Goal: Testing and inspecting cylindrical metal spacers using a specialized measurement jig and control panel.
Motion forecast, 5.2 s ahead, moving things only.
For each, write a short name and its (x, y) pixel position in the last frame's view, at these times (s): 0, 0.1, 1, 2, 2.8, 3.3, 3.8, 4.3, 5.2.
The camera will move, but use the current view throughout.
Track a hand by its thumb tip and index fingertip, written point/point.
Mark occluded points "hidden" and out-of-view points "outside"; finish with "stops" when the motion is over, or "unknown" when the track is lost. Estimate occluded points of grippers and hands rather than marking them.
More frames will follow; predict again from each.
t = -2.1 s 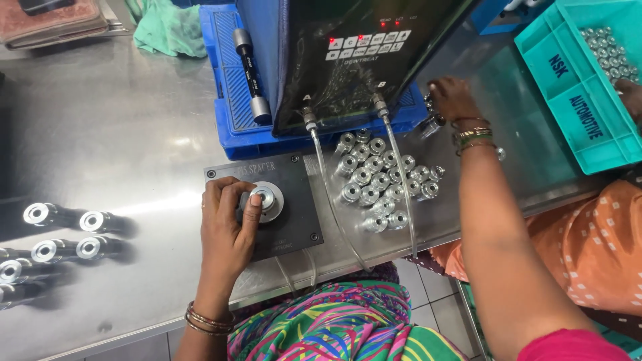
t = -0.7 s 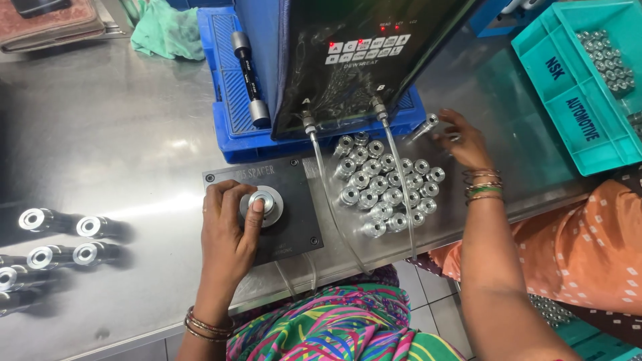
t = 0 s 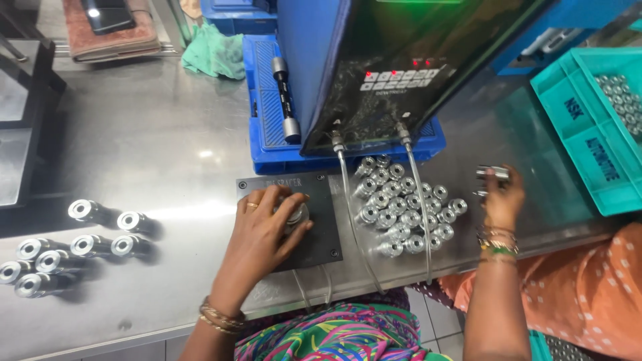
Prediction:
cylindrical metal spacer: (295, 213) (289, 212) (287, 217) (172, 217) (106, 229) stops
cylindrical metal spacer: (493, 173) (506, 170) (376, 198) (270, 223) (259, 232) (272, 225) (292, 220) (296, 217) (120, 240)
cylindrical metal spacer: (483, 194) (490, 195) (386, 237) (288, 257) (318, 244) (336, 235) (362, 201) (368, 194) (257, 236)
left hand: (306, 225)/(309, 199) (305, 221)/(291, 195) (300, 225)/(290, 198) (194, 214)/(175, 200) (185, 214)/(163, 207) (306, 228)/(279, 202) (315, 224)/(307, 203) (311, 227)/(298, 198) (144, 226)/(127, 218)
right hand: (485, 170)/(499, 165) (503, 167)/(516, 160) (384, 200)/(373, 176) (271, 240)/(261, 192) (291, 262)/(247, 204) (346, 194)/(328, 170) (382, 185)/(372, 182) (359, 205)/(368, 176) (279, 240)/(255, 203)

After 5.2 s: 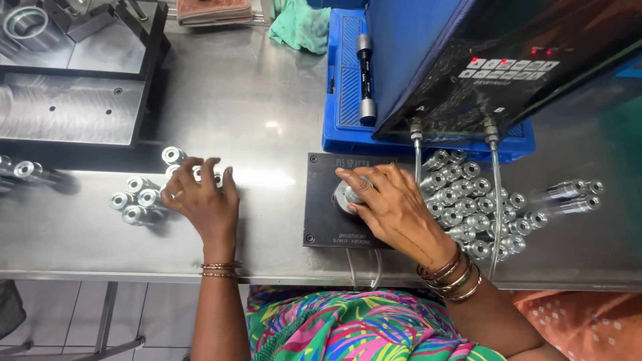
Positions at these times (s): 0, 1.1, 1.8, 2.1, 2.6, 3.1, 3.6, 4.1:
cylindrical metal spacer: (217, 178) (228, 166) stops
cylindrical metal spacer: (353, 193) (384, 182) (372, 157) (266, 171) (233, 177) (206, 190) stops
cylindrical metal spacer: (582, 205) (586, 209) (419, 184) (363, 186) (359, 191) (373, 190) (376, 194) (363, 158)
cylindrical metal spacer: hidden hidden hidden hidden hidden (570, 196) (572, 206) (416, 186)
left hand: (230, 174)/(219, 163) (384, 199)/(377, 171) (376, 178)/(363, 149) (285, 177)/(269, 158) (244, 181)/(231, 168) (389, 198)/(368, 172) (364, 208)/(390, 192) (383, 176)/(369, 149)
right hand: (353, 209)/(340, 168) (564, 210)/(603, 198) (417, 198)/(424, 160) (357, 200)/(364, 163) (357, 219)/(355, 178) (558, 203)/(587, 188) (563, 203)/(585, 196) (413, 198)/(424, 158)

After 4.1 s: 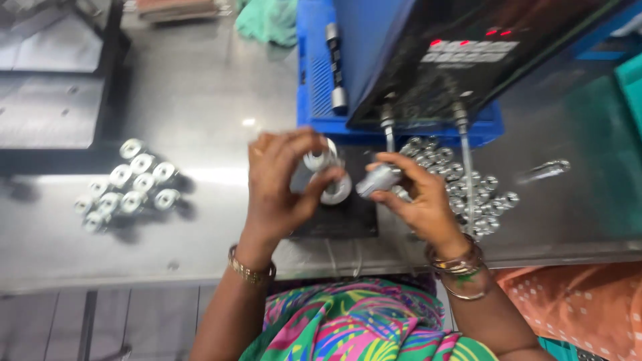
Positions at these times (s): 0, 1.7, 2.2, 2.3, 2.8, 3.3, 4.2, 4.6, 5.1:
cylindrical metal spacer: (319, 157) (174, 185) stops
cylindrical metal spacer: (379, 180) (315, 182) (313, 185) (316, 184) (334, 177) (337, 174) (248, 167) (186, 202) (183, 203)
cylindrical metal spacer: hidden hidden hidden hidden (431, 235) (427, 234) (336, 182) (323, 186) (325, 180)
left hand: (341, 174)/(323, 149) (324, 178)/(315, 164) (320, 185)/(311, 169) (324, 183)/(315, 169) (339, 191)/(329, 155) (345, 188)/(336, 162) (267, 178)/(247, 151) (203, 200)/(192, 188) (322, 167)/(314, 154)
right hand: (377, 193)/(385, 152) (577, 223)/(574, 219) (578, 218)/(577, 216) (578, 215)/(579, 215) (467, 248)/(471, 235) (420, 244)/(432, 222) (330, 199)/(330, 159) (319, 206)/(307, 168) (322, 207)/(323, 162)

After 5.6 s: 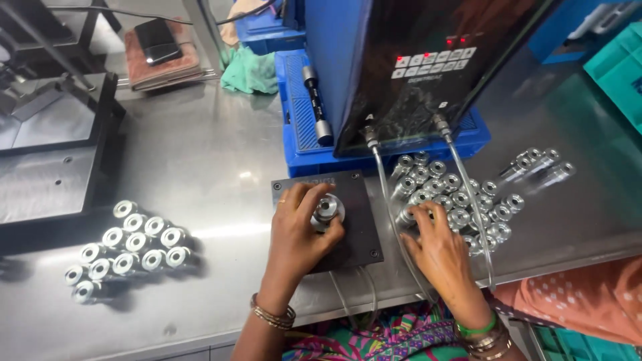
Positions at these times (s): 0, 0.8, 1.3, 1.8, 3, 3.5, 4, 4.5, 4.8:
cylindrical metal spacer: (324, 208) (336, 203) (243, 198) (193, 230) (200, 221) stops
cylindrical metal spacer: (411, 215) (456, 202) (329, 208) (318, 213) (342, 199) (283, 184) (200, 256) (209, 254) (209, 254)
cylindrical metal spacer: hidden hidden hidden hidden (431, 227) (347, 199) (326, 203) (346, 196) (349, 197)
left hand: (337, 218)/(331, 190) (344, 218)/(340, 189) (260, 207)/(239, 185) (212, 230)/(192, 224) (361, 208)/(341, 187) (305, 177)/(281, 176) (221, 243)/(194, 243) (359, 200)/(336, 194) (351, 221)/(352, 199)
right hand: (405, 235)/(412, 208) (437, 218)/(446, 187) (324, 221)/(322, 184) (320, 230)/(311, 190) (417, 237)/(428, 211) (341, 217)/(337, 170) (323, 225)/(312, 187) (415, 198)/(419, 176) (410, 200)/(421, 167)

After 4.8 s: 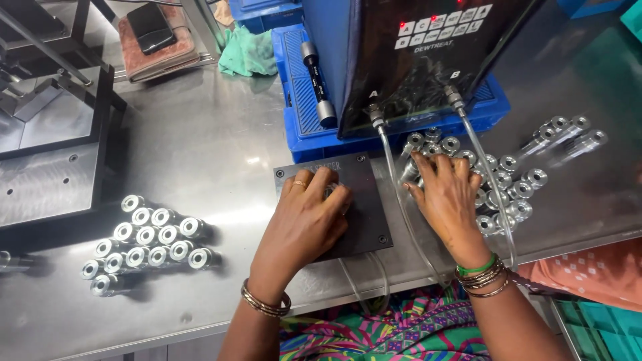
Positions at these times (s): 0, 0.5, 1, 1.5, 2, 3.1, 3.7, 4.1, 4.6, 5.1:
cylindrical metal spacer: (332, 194) (336, 197) (248, 177) (189, 231) (193, 242) (193, 242) (193, 242) (193, 242) (184, 231) (181, 227)
cylindrical metal spacer: (413, 172) (422, 182) (331, 206) (312, 205) (317, 204) (329, 203) (226, 221) (213, 254) (188, 250) (187, 247)
cylindrical metal spacer: hidden hidden hidden hidden hidden (463, 236) (340, 197) (342, 208) (340, 207) (346, 194)
left hand: (342, 216)/(340, 193) (354, 206)/(343, 181) (285, 168)/(260, 166) (232, 224)/(215, 223) (343, 194)/(316, 179) (349, 218)/(336, 198) (253, 211)/(231, 214) (235, 247)/(209, 250) (218, 244)/(175, 234) (364, 194)/(343, 182)
right hand: (406, 186)/(415, 151) (406, 196)/(416, 166) (336, 215)/(328, 164) (322, 223)/(301, 187) (378, 203)/(378, 178) (452, 242)/(461, 214) (328, 215)/(323, 177) (329, 227)/(317, 190) (434, 209)/(441, 187) (432, 227)/(438, 202)

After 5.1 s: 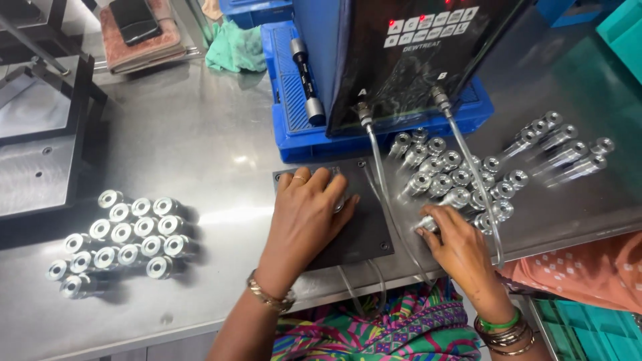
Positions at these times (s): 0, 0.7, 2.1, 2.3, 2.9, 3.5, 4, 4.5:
cylindrical metal spacer: (336, 199) (259, 188) (155, 266) (117, 271) (91, 273) stops
cylindrical metal spacer: (428, 224) (329, 210) (308, 217) (305, 217) (311, 219) (323, 210) (318, 214) (335, 211)
left hand: (355, 199)/(334, 186) (294, 180)/(265, 178) (173, 256)/(152, 262) (136, 267)/(112, 275) (243, 229)/(231, 224) (301, 224)/(289, 205) (313, 219)/(299, 197) (338, 221)/(337, 211)
right hand: (419, 233)/(425, 208) (326, 225)/(318, 183) (300, 222)/(304, 208) (297, 225)/(300, 209) (298, 219)/(305, 209) (298, 211)/(310, 200) (381, 183)/(384, 165) (401, 208)/(414, 179)

